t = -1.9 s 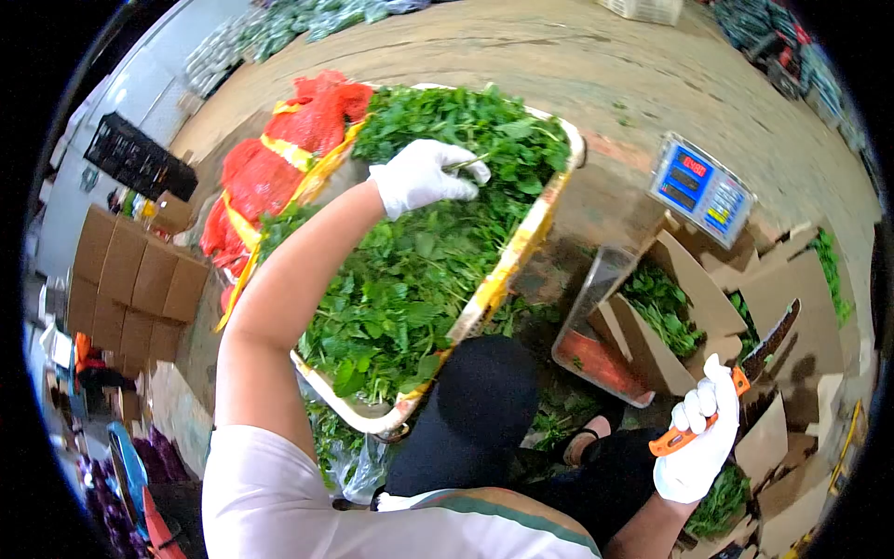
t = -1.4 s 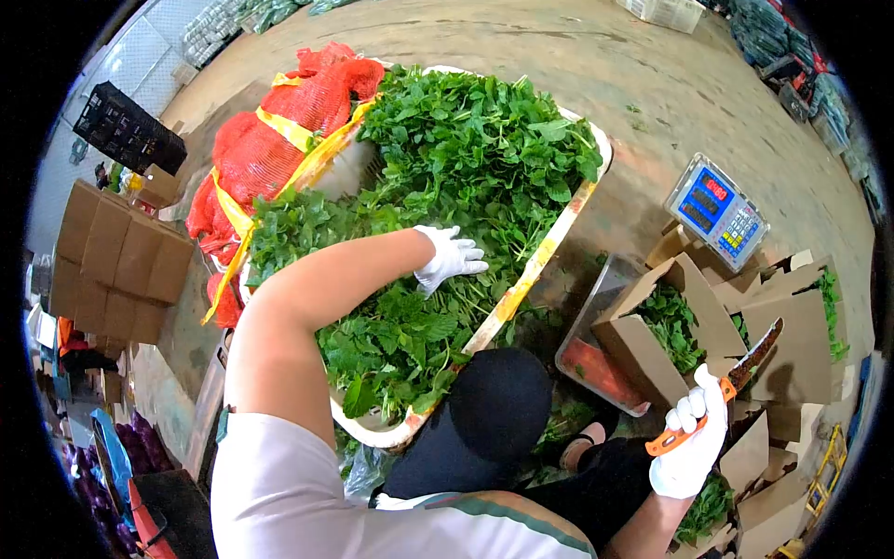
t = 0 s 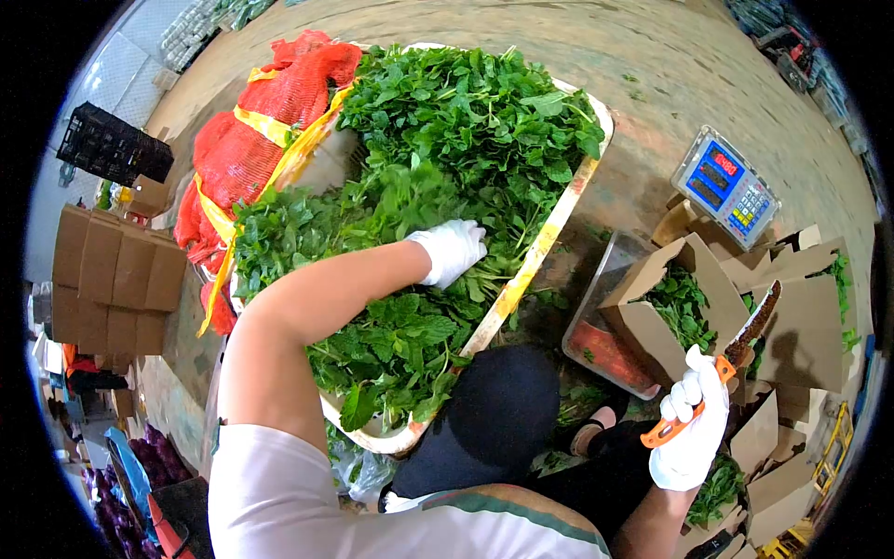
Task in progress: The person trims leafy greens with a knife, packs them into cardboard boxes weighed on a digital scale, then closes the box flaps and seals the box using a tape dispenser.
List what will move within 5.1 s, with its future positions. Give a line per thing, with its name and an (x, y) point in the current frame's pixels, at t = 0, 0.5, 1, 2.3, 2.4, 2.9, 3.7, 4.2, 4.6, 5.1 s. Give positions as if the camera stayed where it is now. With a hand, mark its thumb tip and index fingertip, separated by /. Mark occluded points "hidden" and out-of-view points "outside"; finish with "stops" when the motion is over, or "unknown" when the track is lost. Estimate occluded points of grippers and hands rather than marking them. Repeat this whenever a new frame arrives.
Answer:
orange-handled knife: (725, 366) (722, 364) (716, 361) (726, 366) (725, 365) (733, 373) (732, 384) (559, 418) (246, 467) (287, 435)
bunch of leafy greens: (412, 210) (431, 198) (419, 207) (416, 230) (419, 223) (427, 216) (345, 139) (162, 354) (258, 493) (294, 473)
left hand: (447, 268)/(467, 250) (523, 238)/(536, 218) (485, 250)/(494, 234) (439, 283)/(469, 258) (441, 280)/(485, 239) (441, 276)/(479, 225) (341, 122)/(336, 85) (124, 323)/(140, 298) (237, 462)/(227, 430) (293, 486)/(287, 439)
right hand: (713, 362)/(700, 356) (706, 363)/(695, 357) (700, 364)/(687, 356) (710, 366)/(695, 357) (709, 367)/(693, 356) (716, 370)/(708, 366) (710, 379)/(704, 377) (519, 423)/(530, 426) (259, 507)/(231, 443) (292, 466)/(291, 447)

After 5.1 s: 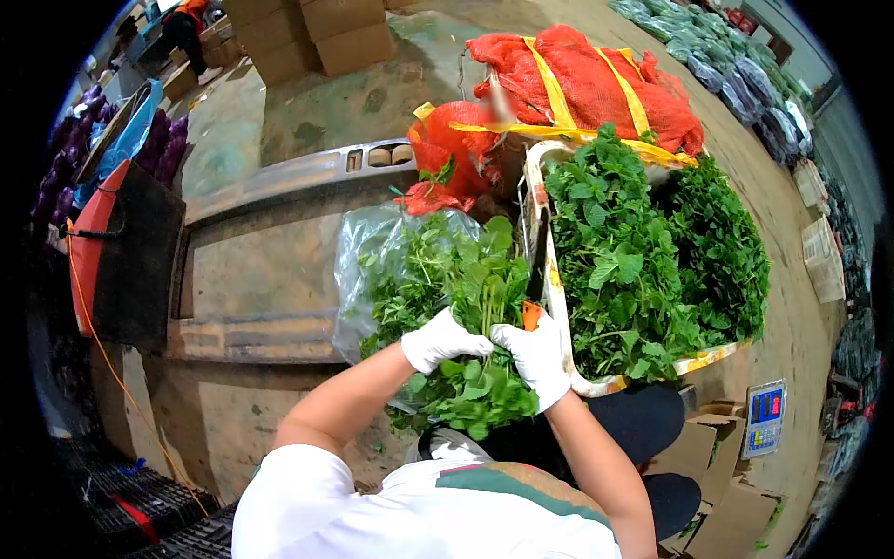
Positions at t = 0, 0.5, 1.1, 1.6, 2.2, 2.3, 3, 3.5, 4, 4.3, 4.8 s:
orange-handled knife: (532, 303) (483, 330) (494, 333) (477, 356) (472, 347) (472, 345) (472, 350) (473, 348) (482, 360) (545, 333) (759, 529)
bunch of leafy greens: (478, 335) (448, 349) (434, 361) (426, 366) (408, 371) (402, 368) (383, 363) (380, 354) (387, 331) (439, 330) (792, 432)
left hand: (492, 350)/(502, 301) (467, 349)/(478, 323) (457, 352)/(453, 344) (446, 359)/(445, 349) (434, 357)/(454, 341) (427, 363)/(447, 345) (431, 352)/(425, 338) (428, 345)/(429, 336) (426, 321)/(421, 309) (445, 299)/(446, 270) (798, 444)/(812, 445)
right hand: (491, 329)/(501, 312) (467, 364)/(470, 355) (491, 349)/(504, 330) (484, 369)/(490, 365) (475, 344)/(475, 346) (479, 356)/(483, 352) (473, 353)/(481, 352) (483, 356)/(485, 360) (488, 372)/(490, 369) (527, 338)/(533, 342) (760, 516)/(760, 513)

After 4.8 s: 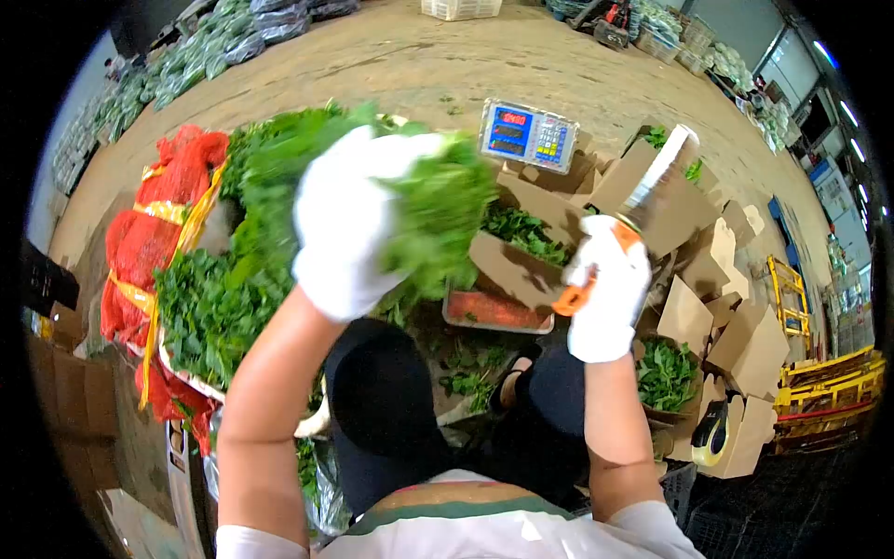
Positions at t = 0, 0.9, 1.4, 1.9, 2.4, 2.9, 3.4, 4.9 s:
orange-handled knife: (627, 231) (685, 258) (575, 239) (555, 228) (506, 219) (492, 221) (489, 226) (493, 235)
bunch of leafy greens: (384, 203) (548, 235) (533, 256) (518, 227) stops
bunch of leafy greens: hidden hidden hidden hidden hidden (247, 229) (281, 219) (285, 267)
left hand: (418, 184)/(430, 144) (544, 230)/(567, 204) (515, 268)/(535, 253) (313, 166)/(320, 164) (349, 266)/(343, 252) (239, 249)/(230, 253) (297, 211)/(298, 228) (331, 306)/(339, 260)
right hand: (598, 229)/(596, 224) (659, 261)/(660, 254) (570, 252)/(573, 244) (536, 243)/(535, 231) (492, 230)/(489, 225) (474, 238)/(481, 231) (472, 244)/(475, 230) (478, 251)/(482, 237)

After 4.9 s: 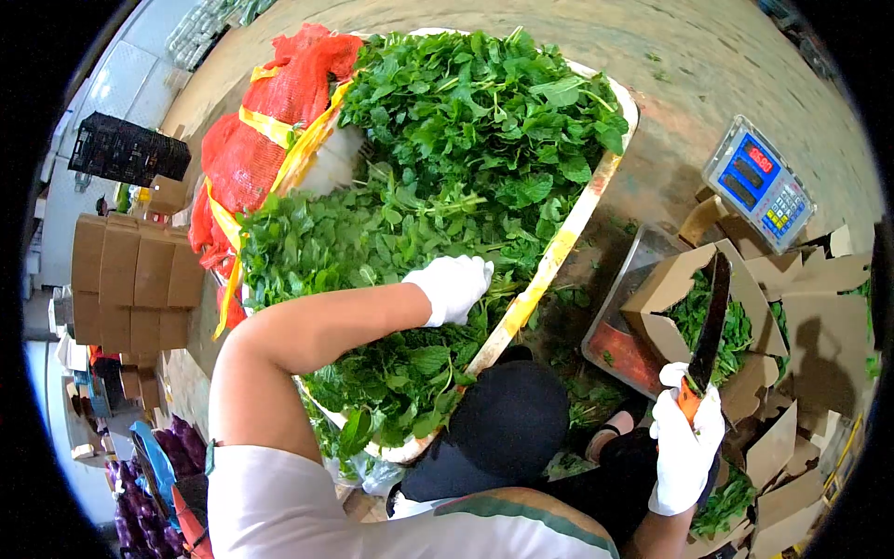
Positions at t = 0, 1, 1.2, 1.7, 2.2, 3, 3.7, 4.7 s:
orange-handled knife: (691, 389) (686, 382) (688, 383) (690, 385) (686, 395) (685, 393) (691, 388) (632, 308)
bunch of leafy greens: (412, 252) (412, 235) (432, 221) (414, 244) (424, 242) (416, 237) (418, 235) (344, 221)
left hand: (459, 320)/(487, 263) (450, 196)/(433, 177) (479, 208)/(478, 198) (468, 279)/(469, 274) (488, 271)/(519, 249) (457, 281)/(451, 277) (465, 268)/(461, 270) (362, 218)/(374, 165)
right hand: (664, 399)/(678, 378) (659, 399)/(668, 377) (661, 397)/(669, 377) (662, 401)/(673, 380) (657, 406)/(671, 382) (657, 405)/(672, 381) (665, 399)/(676, 377) (607, 319)/(600, 318)

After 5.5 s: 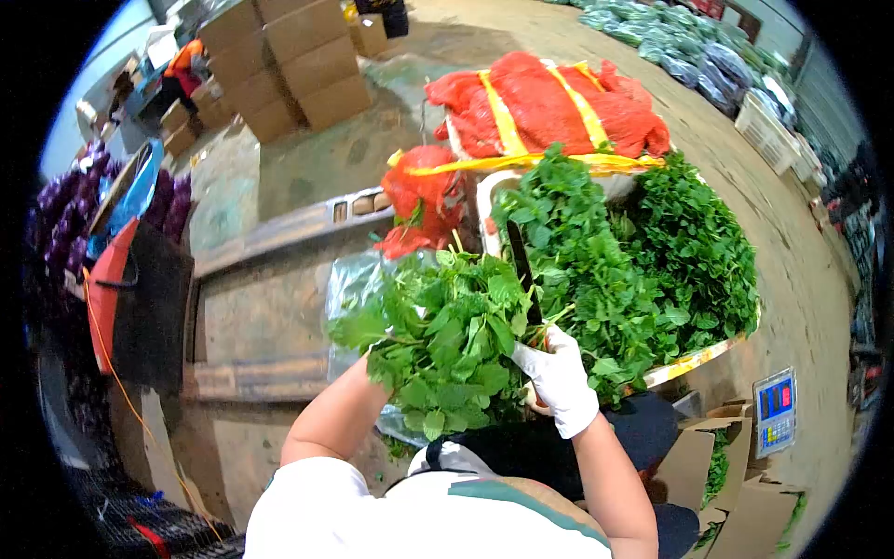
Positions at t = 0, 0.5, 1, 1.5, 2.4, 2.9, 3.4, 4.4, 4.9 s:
orange-handled knife: (536, 328) (482, 346) (451, 360) (493, 342) (443, 392) (459, 383) (458, 386) (450, 377) (493, 374)
bunch of leafy greens: (440, 335) (438, 357) (430, 376) (440, 380) (412, 392) (412, 393) (394, 393) (363, 386) (393, 340)
left hand: (468, 324)/(489, 294) (454, 378)/(473, 355) (438, 363)/(462, 347) (460, 381)/(479, 360) (421, 386)/(421, 376) (424, 391)/(432, 373) (400, 400)/(425, 384) (406, 389)/(401, 366) (385, 340)/(393, 309)
right hand: (508, 347)/(508, 328) (448, 378)/(471, 330) (425, 396)/(459, 330) (483, 340)/(485, 323) (449, 407)/(454, 381) (463, 386)/(470, 381) (457, 391)/(463, 386) (444, 381)/(454, 378) (479, 383)/(489, 390)

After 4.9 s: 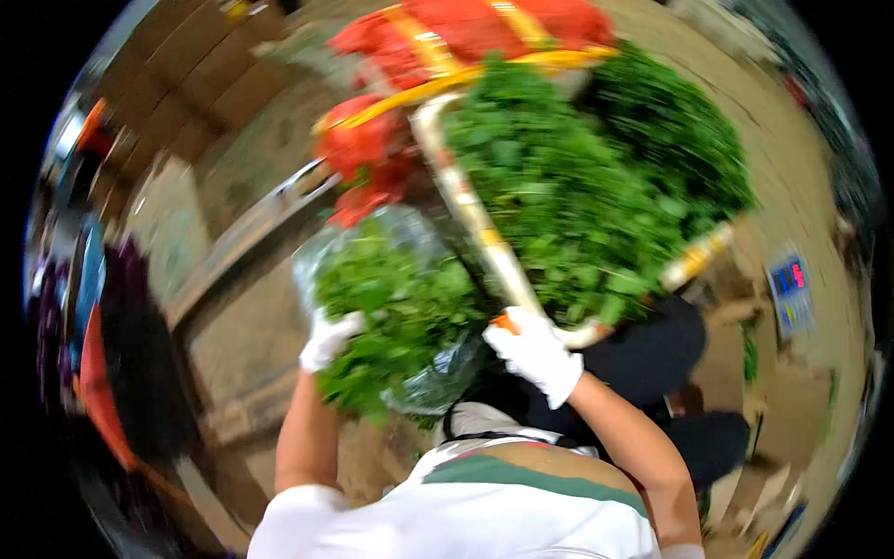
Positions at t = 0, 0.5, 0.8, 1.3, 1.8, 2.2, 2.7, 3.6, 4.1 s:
orange-handled knife: (499, 320) (818, 412) (804, 454) (801, 452) (803, 438) (801, 416) (800, 374) (794, 356) (792, 356)
bunch of leafy greens: (374, 321) (801, 305) (800, 332) (750, 349) (732, 351) (744, 349) stops
left hand: (366, 325)/(363, 285) (791, 331)/(826, 293) (799, 362)/(813, 362) (735, 369)/(756, 367) (731, 365)/(720, 358) (770, 311)/(774, 315) (646, 241)/(673, 216) (649, 231)/(642, 219) (659, 223)/(658, 221)
right hand: (487, 335)/(500, 339) (813, 399)/(813, 394) (802, 443)/(803, 437) (797, 439)/(800, 432) (798, 427)/(800, 421) (794, 408)/(796, 401) (791, 368)/(791, 361) (785, 351)/(783, 347) (781, 352)/(781, 345)

